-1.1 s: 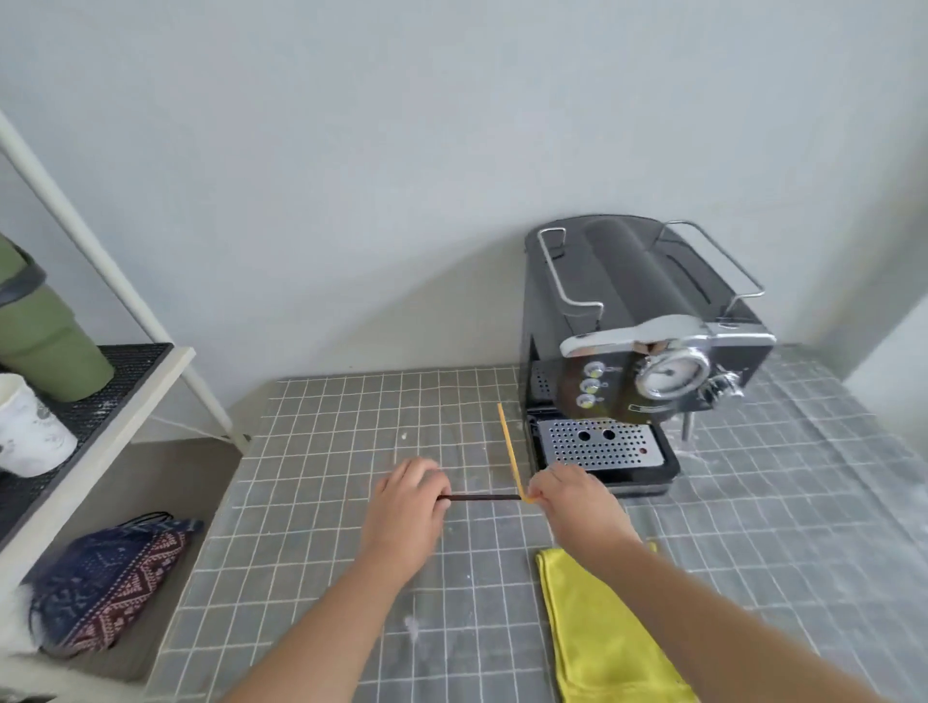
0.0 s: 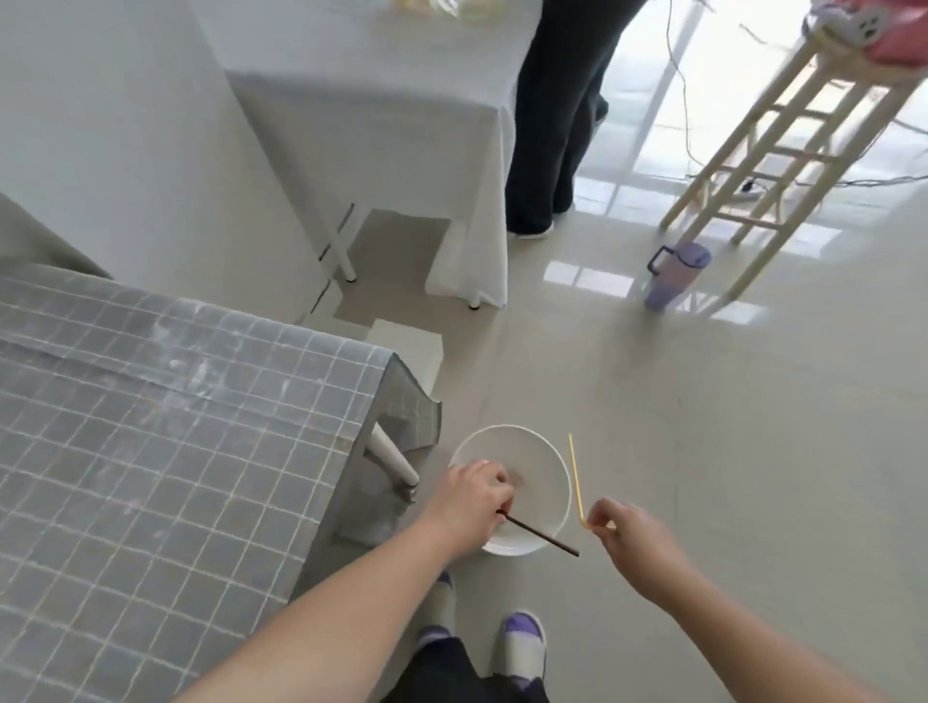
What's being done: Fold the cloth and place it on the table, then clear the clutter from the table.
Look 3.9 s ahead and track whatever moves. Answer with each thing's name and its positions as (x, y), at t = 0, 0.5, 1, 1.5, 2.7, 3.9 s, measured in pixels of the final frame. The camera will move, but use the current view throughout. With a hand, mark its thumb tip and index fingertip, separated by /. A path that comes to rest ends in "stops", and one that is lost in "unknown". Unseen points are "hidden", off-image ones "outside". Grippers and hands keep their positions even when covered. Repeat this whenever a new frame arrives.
dark brown straw: (538, 533) (518, 504) (509, 511) hidden hidden hidden
yellow bendy straw: (577, 481) (535, 501) hidden hidden hidden hidden
left hand: (503, 514)/(505, 504) (506, 484)/(518, 467) (461, 438)/(465, 418) (75, 620)/(73, 583) outside unknown
right hand: (594, 525)/(591, 527) (559, 507)/(547, 495) (553, 440)/(550, 432) (223, 518)/(217, 496) outside outside

